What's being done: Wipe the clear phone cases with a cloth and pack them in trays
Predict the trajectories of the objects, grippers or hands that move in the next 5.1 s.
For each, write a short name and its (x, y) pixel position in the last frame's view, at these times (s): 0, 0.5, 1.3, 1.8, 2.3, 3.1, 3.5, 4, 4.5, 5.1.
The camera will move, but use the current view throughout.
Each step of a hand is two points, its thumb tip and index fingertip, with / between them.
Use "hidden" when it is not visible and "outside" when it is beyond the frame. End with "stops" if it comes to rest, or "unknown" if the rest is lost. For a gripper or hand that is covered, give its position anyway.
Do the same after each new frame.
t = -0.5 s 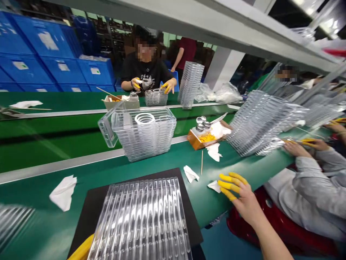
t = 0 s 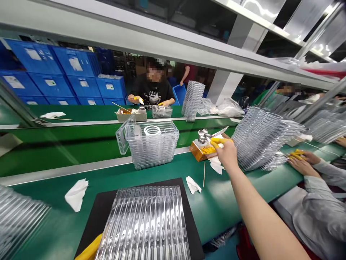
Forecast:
stack of clear phone cases: hidden (150, 237) (135, 241) (127, 228) (124, 231) (144, 244) (147, 231) (145, 233) (143, 244) (144, 242)
white wiping cloth: (218, 141) (200, 136) (115, 241) (104, 248) (93, 255) (132, 204) (126, 236) outside (145, 243) (162, 228)
right hand: (213, 142)/(216, 141) (201, 136)/(205, 138) (125, 235)/(115, 243) unknown

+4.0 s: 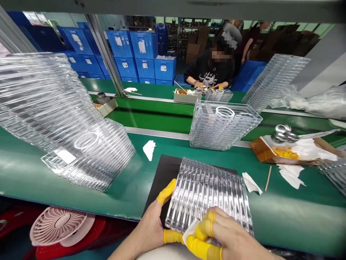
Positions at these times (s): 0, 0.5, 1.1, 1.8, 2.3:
white wiping cloth: (190, 231) (213, 206) (225, 203) (253, 229) (255, 202)
left hand: (188, 245)/(175, 181) (185, 239)/(173, 182) (184, 235)/(169, 181) unknown
right hand: (205, 216)/(197, 219) (224, 198)/(214, 200) (240, 214)/(228, 217) (279, 256)/(255, 243) (268, 202)/(253, 193)

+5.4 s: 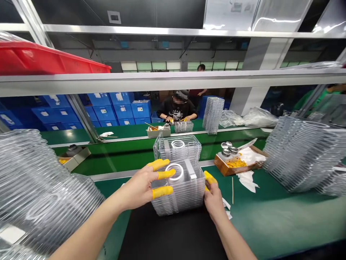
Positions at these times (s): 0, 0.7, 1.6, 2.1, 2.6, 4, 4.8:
white wiping cloth: (223, 204) (220, 211) (210, 232) (231, 150) (227, 151) (197, 234) (192, 242)
clear phone case with white ring: (176, 172) (186, 215) outside stops
left hand: (172, 188)/(177, 174) (174, 239)/(175, 195) outside/(166, 237) outside/(164, 237) outside/(165, 235) outside/(159, 226) outside/(161, 233)
right hand: (200, 183)/(197, 173) (222, 213)/(220, 212) (219, 242)/(212, 231) (236, 153)/(238, 153) (232, 150)/(237, 153) (210, 249)/(197, 243) (210, 252)/(197, 246)

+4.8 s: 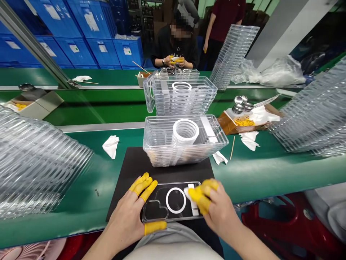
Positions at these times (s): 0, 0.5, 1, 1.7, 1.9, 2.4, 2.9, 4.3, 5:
white wiping cloth: (188, 192) (194, 214) (230, 172) (223, 176) (204, 183) (193, 181) (190, 218) (263, 117) (189, 221)
clear phone case with white ring: (174, 201) (175, 201) (188, 215) hidden hidden hidden hidden hidden hidden
clear phone case with white ring: (185, 130) (185, 130) (185, 130) (177, 200) (177, 200) (176, 199) (178, 200) (186, 213) hidden
clear phone case with white ring: hidden hidden hidden (182, 133) (182, 133) (182, 133) (182, 133) (190, 152) (174, 199)
left hand: (161, 218)/(156, 183) (160, 218)/(155, 183) (175, 182)/(171, 132) (168, 220)/(169, 185) (169, 221)/(171, 183) (172, 233)/(170, 184) (172, 228)/(172, 184) (182, 184)/(177, 129) (168, 230)/(167, 184)
right hand: (206, 201)/(193, 195) (205, 214)/(192, 210) (238, 173)/(231, 167) (230, 178)/(226, 172) (209, 184)/(206, 179) (210, 190)/(197, 186) (202, 215)/(187, 209) (265, 120)/(263, 115) (203, 212)/(189, 212)

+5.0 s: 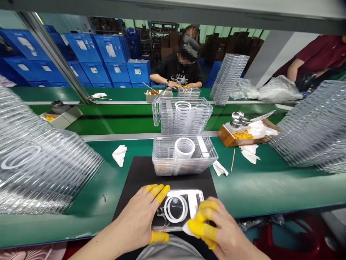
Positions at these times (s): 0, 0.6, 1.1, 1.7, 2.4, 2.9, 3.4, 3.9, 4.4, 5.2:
white wiping cloth: (188, 227) (203, 188) (194, 190) (235, 187) (223, 191) (197, 201) (188, 192) (196, 215) (225, 188) (229, 188)
clear phone case with white ring: (175, 207) (175, 208) (176, 207) (182, 208) hidden hidden hidden hidden hidden hidden
clear phone case with white ring: (184, 147) (184, 147) (184, 147) (184, 147) (174, 208) (176, 207) (174, 208) (175, 208) (177, 208) (180, 210)
clear phone case with white ring: hidden hidden hidden hidden (183, 148) (183, 148) (183, 148) (183, 148) (183, 148) (187, 205)
left hand: (169, 238)/(169, 192) (169, 237)/(171, 192) (170, 234)/(171, 192) (184, 182)/(182, 143) (167, 237)/(167, 191) (166, 235)/(168, 192) (166, 233)/(166, 191) (167, 238)/(167, 192) (173, 246)/(174, 194) (181, 235)/(183, 177)
right hand: (202, 219)/(188, 219) (214, 190)/(206, 185) (209, 195)/(197, 190) (244, 186)/(235, 180) (225, 193)/(229, 186) (204, 204)/(193, 203) (204, 202)/(193, 197) (208, 217)/(199, 211) (233, 186)/(226, 181) (236, 188)/(228, 181)

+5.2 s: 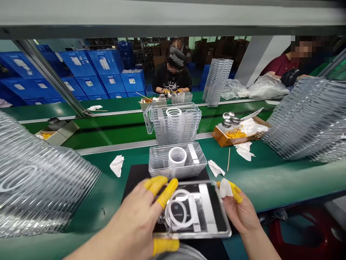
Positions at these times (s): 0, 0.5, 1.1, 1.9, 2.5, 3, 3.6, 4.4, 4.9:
white wiping cloth: (225, 188) (179, 211) (195, 199) (231, 183) (237, 159) (227, 121) (182, 216) (193, 214) (231, 181)
clear phone case with white ring: (183, 209) (174, 213) (175, 212) (170, 212) (175, 213) (175, 213) hidden hidden hidden
clear phone case with white ring: (177, 155) (177, 155) (177, 155) (177, 155) (177, 155) (180, 165) (176, 214) stops
left hand: (178, 240)/(177, 182) (171, 248)/(173, 202) (170, 241)/(168, 198) (204, 235)/(193, 235) (181, 178)/(180, 155) (179, 192)/(175, 152) (174, 246)/(172, 200) (174, 248)/(172, 204) (180, 207)/(173, 164)
right hand: (232, 188)/(224, 182) (197, 214)/(184, 214) (210, 206)/(198, 205) (236, 181)/(234, 176) (242, 154)/(240, 152) (228, 116)/(231, 117) (199, 217)/(189, 215) (206, 219)/(196, 214) (238, 179)/(232, 176)

